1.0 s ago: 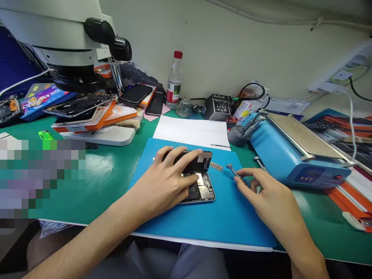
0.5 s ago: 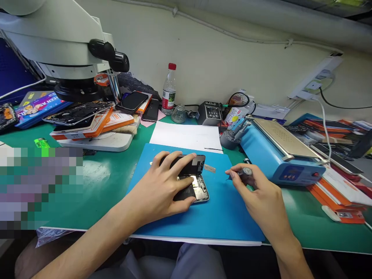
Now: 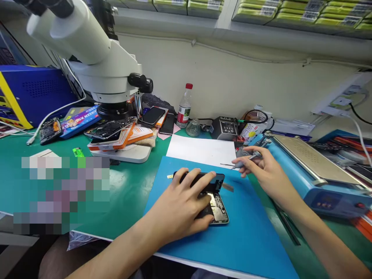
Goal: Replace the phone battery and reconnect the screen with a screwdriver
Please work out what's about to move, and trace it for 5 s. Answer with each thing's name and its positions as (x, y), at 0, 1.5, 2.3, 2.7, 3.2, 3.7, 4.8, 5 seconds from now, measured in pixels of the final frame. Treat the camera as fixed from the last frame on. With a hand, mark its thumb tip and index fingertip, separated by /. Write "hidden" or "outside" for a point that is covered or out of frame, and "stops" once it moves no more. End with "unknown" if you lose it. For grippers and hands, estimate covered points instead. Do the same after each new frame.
grey precision screwdriver: (246, 159) (214, 148) (227, 196) (225, 196) (225, 194) (225, 194) (238, 176) (246, 172)
left hand: (213, 215)/(209, 200) (211, 204)/(208, 196) (210, 206)/(210, 198) (208, 205)/(211, 198) (208, 204)/(210, 198) (208, 205)/(210, 198) (205, 205)/(210, 198) (205, 204)/(208, 198)
right hand: (240, 154)/(242, 150) (212, 140)/(214, 136) (229, 189)/(230, 179) (224, 192)/(227, 181) (225, 191)/(229, 180) (224, 190)/(227, 179) (229, 180)/(244, 160) (233, 175)/(250, 155)

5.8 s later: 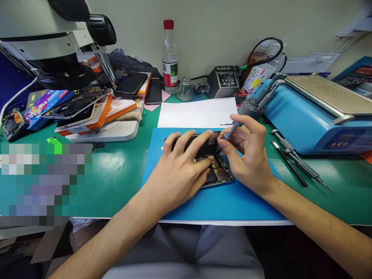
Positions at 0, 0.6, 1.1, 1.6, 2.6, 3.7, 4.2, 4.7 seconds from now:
grey precision screwdriver: (229, 134) (228, 135) (229, 137) (228, 138) stops
right hand: (217, 143)/(229, 117) (218, 143)/(227, 119) (219, 148)/(229, 122) (218, 150)/(229, 122) (219, 151)/(230, 122) (218, 156)/(235, 124) (221, 154)/(239, 122) (219, 154)/(235, 122)

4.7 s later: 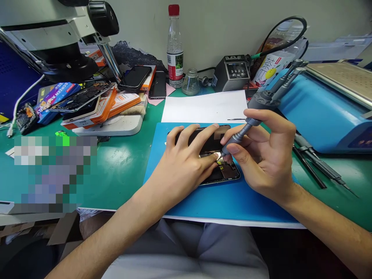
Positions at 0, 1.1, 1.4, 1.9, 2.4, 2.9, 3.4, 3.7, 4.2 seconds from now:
grey precision screwdriver: (239, 135) (236, 130) (235, 131) (231, 130) (228, 133) (231, 133) stops
right hand: (227, 150)/(247, 113) (224, 142)/(241, 110) (224, 141)/(236, 110) (226, 139)/(232, 111) (233, 135)/(233, 113) (233, 131)/(234, 112) (236, 129)/(233, 111) stops

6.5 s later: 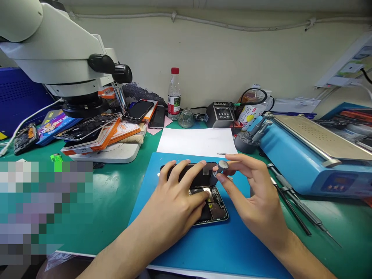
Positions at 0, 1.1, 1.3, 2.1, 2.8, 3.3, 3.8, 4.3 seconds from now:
grey precision screwdriver: (217, 174) (213, 172) (214, 173) (215, 170) (234, 175) (230, 182) (234, 177) (222, 177)
left hand: (201, 199)/(209, 193) (200, 202)/(207, 192) (201, 202)/(207, 193) (200, 201)/(206, 192) (208, 206)/(204, 194) (205, 203)/(202, 196) (203, 202)/(203, 194) (200, 201)/(204, 194)
right hand: (220, 176)/(226, 156) (217, 174)/(213, 155) (222, 173)/(214, 154) (218, 177)/(216, 152) (229, 178)/(237, 147) (228, 185)/(218, 172) (230, 183)/(234, 153) (218, 186)/(220, 155)

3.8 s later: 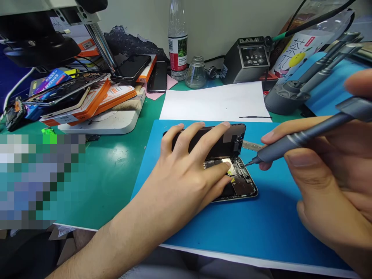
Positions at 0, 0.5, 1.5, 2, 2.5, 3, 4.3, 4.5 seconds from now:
grey precision screwdriver: (303, 137) (267, 141) (265, 148) (261, 147) (260, 145) hidden (209, 105) (216, 104)
opened black smartphone: (221, 164) (221, 164) (221, 163) (221, 163) (221, 163) (220, 164) (229, 171) (231, 170)
right hand: (286, 149)/(319, 85) (253, 155)/(271, 102) (267, 145)/(265, 110) (262, 144)/(263, 112) (256, 147)/(265, 108) unknown

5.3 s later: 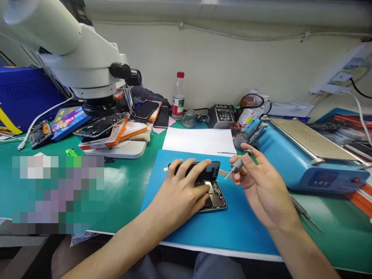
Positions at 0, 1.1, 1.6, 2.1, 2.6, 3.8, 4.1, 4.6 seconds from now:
grey precision screwdriver: (238, 164) (232, 176) (230, 176) (229, 176) (230, 176) (230, 168) (223, 168) (222, 168)
right hand: (243, 150)/(241, 143) (225, 179)/(238, 157) (225, 179)/(236, 157) (224, 179)/(235, 156) (224, 180)/(236, 157) (224, 170)/(233, 151) (218, 171)/(226, 150) (217, 171)/(223, 151)

